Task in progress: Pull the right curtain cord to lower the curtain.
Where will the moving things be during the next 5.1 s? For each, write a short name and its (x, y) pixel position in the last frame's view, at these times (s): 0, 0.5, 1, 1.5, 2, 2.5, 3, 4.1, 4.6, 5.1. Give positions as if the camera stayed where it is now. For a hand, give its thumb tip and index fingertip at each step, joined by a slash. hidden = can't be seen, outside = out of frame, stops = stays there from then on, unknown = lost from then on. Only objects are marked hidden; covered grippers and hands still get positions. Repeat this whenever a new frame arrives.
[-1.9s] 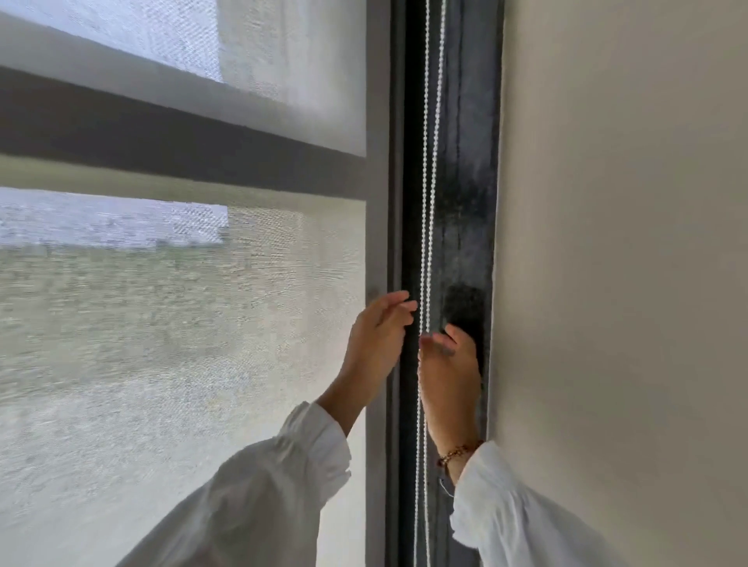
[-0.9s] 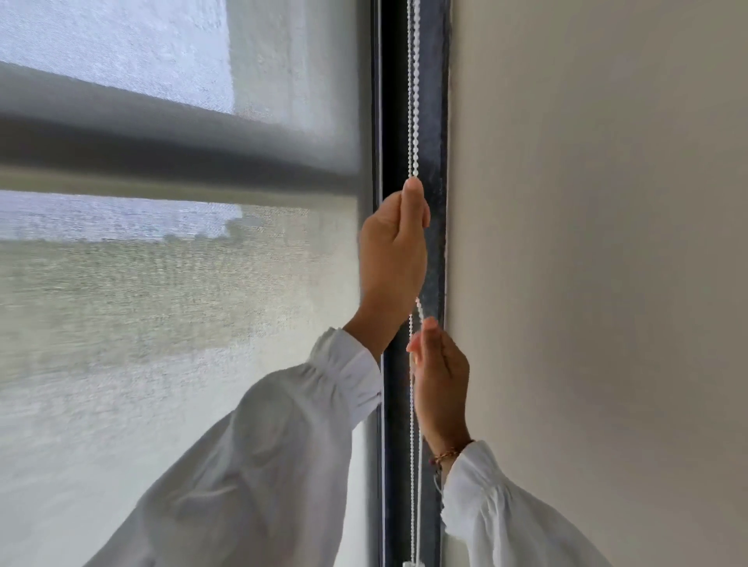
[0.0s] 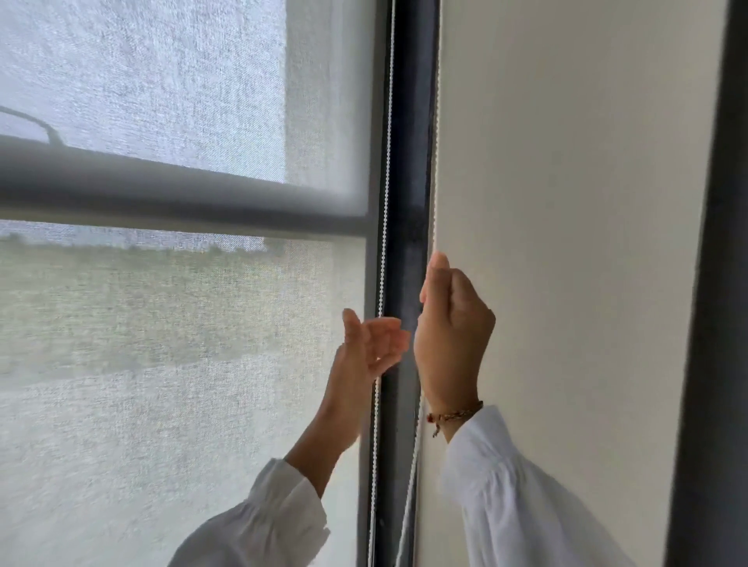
white beaded cord loop: (432, 281) (463, 308) (423, 279) (363, 288) (308, 307) (336, 307) (341, 307) (351, 319) (333, 309) (357, 318)
grey roller blind: (187, 281) (218, 290) (169, 272) (136, 288) (139, 299) (155, 300) (169, 295) (173, 294) (176, 271) (161, 252)
left hand: (351, 314)/(408, 327) (462, 138)/(486, 186) (425, 357)/(426, 411) (307, 290)/(347, 299) (316, 207)/(331, 245) (332, 351)/(332, 385) (307, 275)/(338, 276) (323, 336)/(352, 365) (329, 214)/(350, 233) (356, 337)/(350, 370)
right hand: (437, 256)/(426, 302) (460, 365)/(451, 418) (430, 140)/(403, 153) (360, 253)/(345, 277) (330, 318)/(311, 344) (350, 200)/(329, 213) (337, 316)/(325, 344) (370, 215)/(349, 245) (329, 333)/(317, 364) (383, 217)/(355, 224)

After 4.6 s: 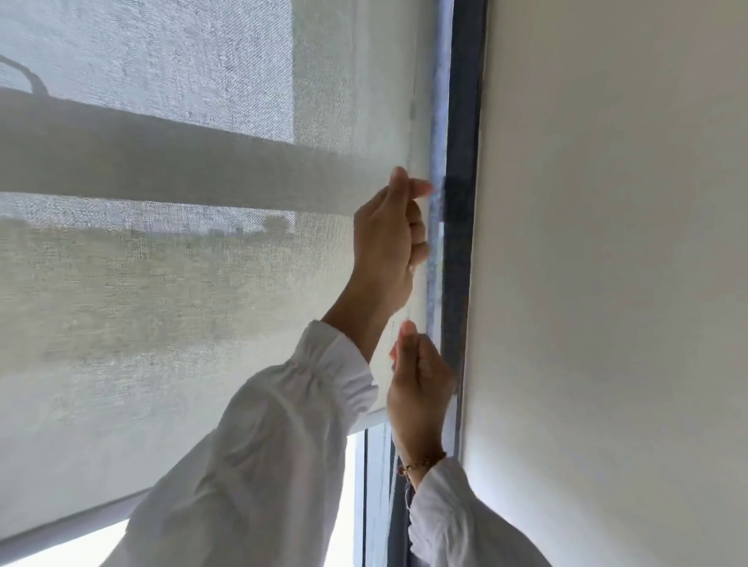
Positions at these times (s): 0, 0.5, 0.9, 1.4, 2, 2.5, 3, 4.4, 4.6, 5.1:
white beaded cord loop: (410, 292) (443, 304) (432, 304) (443, 283) (448, 282) (467, 296) (441, 306) (466, 246) (463, 260) (452, 289)
grey roller blind: (213, 246) (202, 216) (200, 201) (207, 170) (210, 151) (207, 133) (205, 109) (196, 56) (184, 63) (184, 63)
left hand: (406, 168)/(437, 192) (438, 327)/(438, 370) (393, 310)/(436, 341) (449, 165)/(478, 199) (449, 294)/(460, 343) (405, 301)/(428, 303) (433, 157)/(460, 200) (441, 292)/(430, 274) (428, 288)/(432, 279) (202, 312)/(221, 294)
right hand: (406, 323)/(391, 362) (478, 171)/(434, 182) (460, 188)/(437, 225) (444, 304)/(426, 342) (488, 175)/(465, 171) (490, 203)/(452, 223) (435, 324)/(411, 343) (479, 138)/(455, 145) (465, 213)/(446, 211) (370, 311)/(377, 296)

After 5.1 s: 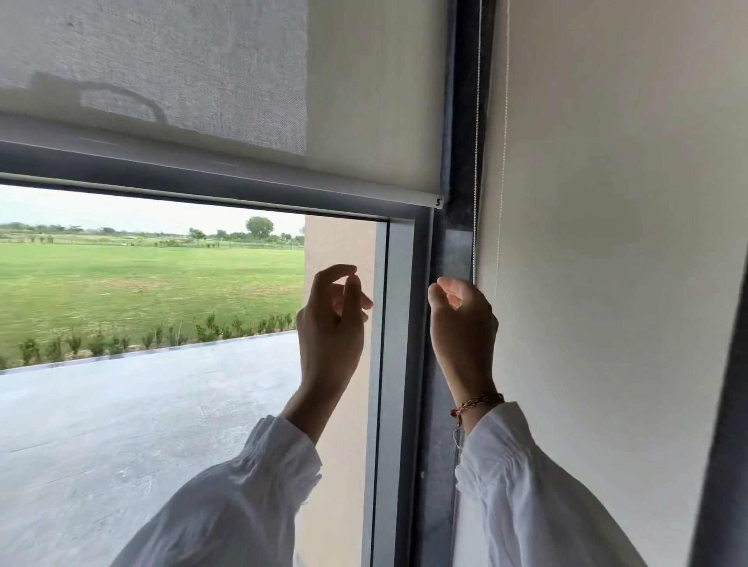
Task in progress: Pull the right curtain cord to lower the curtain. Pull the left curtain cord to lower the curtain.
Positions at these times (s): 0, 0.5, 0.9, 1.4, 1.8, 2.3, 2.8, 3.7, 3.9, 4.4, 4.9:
right hand: (437, 282)/(436, 275) outside unknown

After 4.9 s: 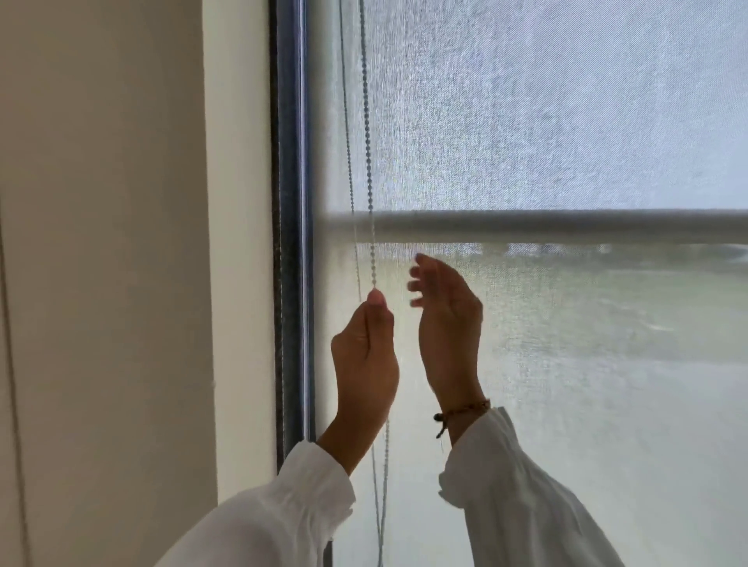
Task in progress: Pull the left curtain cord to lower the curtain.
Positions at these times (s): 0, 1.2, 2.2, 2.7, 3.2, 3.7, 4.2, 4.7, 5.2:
white beaded cord loop: (374, 286) (231, 352) (171, 349) (231, 334) (207, 311) (162, 295) (154, 335) (101, 382) (105, 378)
grey roller blind: (532, 281) (530, 355) (425, 336) (414, 329) (440, 301) (415, 267) (364, 283) (400, 253) (371, 243)
left hand: (385, 298)/(407, 336) (150, 127)/(249, 145) (244, 390)/(248, 450) (217, 316)/(282, 322) (225, 118)/(270, 147) (221, 286)/(217, 338) (218, 355)/(211, 387) (160, 164)/(147, 195) (216, 363)/(177, 449)
right hand: (424, 263)/(411, 253) (272, 342)/(272, 407) (291, 208)/(273, 225) (265, 189)/(235, 247) (228, 371)/(249, 427) (299, 253)/(267, 263) (214, 158)/(163, 198) (186, 400)/(175, 430) (264, 233)/(250, 229)

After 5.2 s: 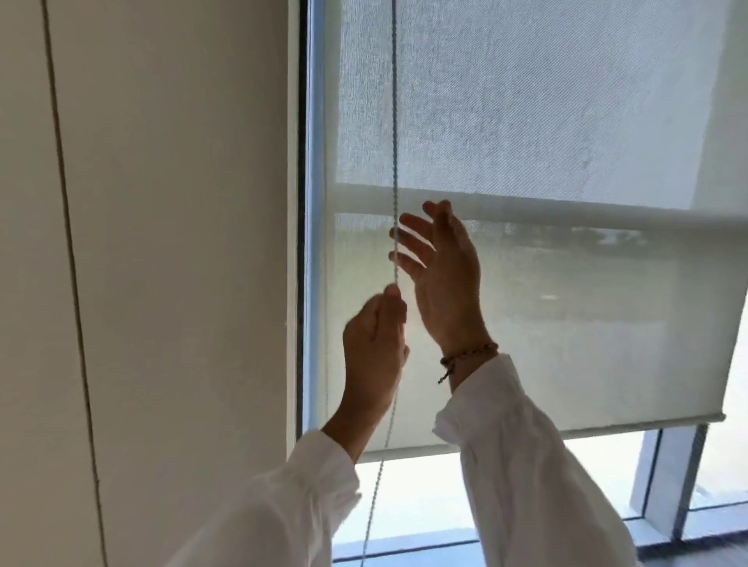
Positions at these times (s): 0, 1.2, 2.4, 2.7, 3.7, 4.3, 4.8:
white beaded cord loop: (395, 284) (354, 269) (355, 258) (348, 261) (330, 273) (324, 267) (316, 232)
grey roller blind: (532, 220) (486, 204) (463, 162) (463, 145) (432, 129) (430, 107) (426, 87)
left hand: (395, 287)/(405, 328) (332, 144)/(342, 179) (311, 216)/(350, 220) (347, 139)/(378, 159) (329, 301)/(341, 338) (319, 153)/(355, 169) (308, 181)/(321, 213)
right hand: (437, 209)/(415, 205) (368, 289)/(346, 303) (357, 230)/(340, 250) (345, 316)/(334, 341) (339, 167)/(316, 198) (315, 322)/(313, 345) (412, 225)/(378, 227)

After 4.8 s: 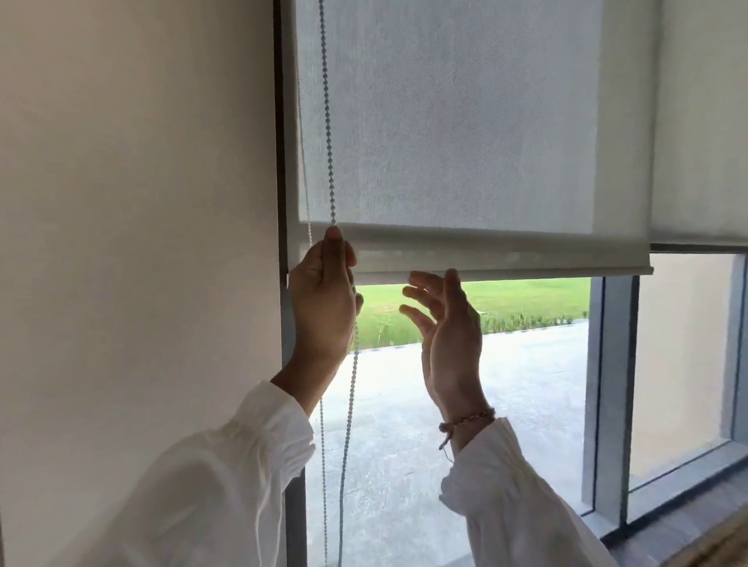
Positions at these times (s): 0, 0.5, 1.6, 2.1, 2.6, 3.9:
white beaded cord loop: (348, 286) (339, 286) (361, 300) (363, 286) stops
grey roller blind: (470, 140) (456, 126) (450, 124) (452, 114) stops
left hand: (335, 231)/(355, 266) (347, 350)/(358, 399) (353, 373)/(366, 406) (356, 392)/(369, 422) (354, 392)/(368, 424) (349, 399)/(366, 433)
right hand: (446, 273)/(411, 277) (365, 187)/(344, 202) (355, 203)/(340, 241) (357, 236)/(342, 275) (356, 236)/(340, 274) (361, 240)/(339, 276)

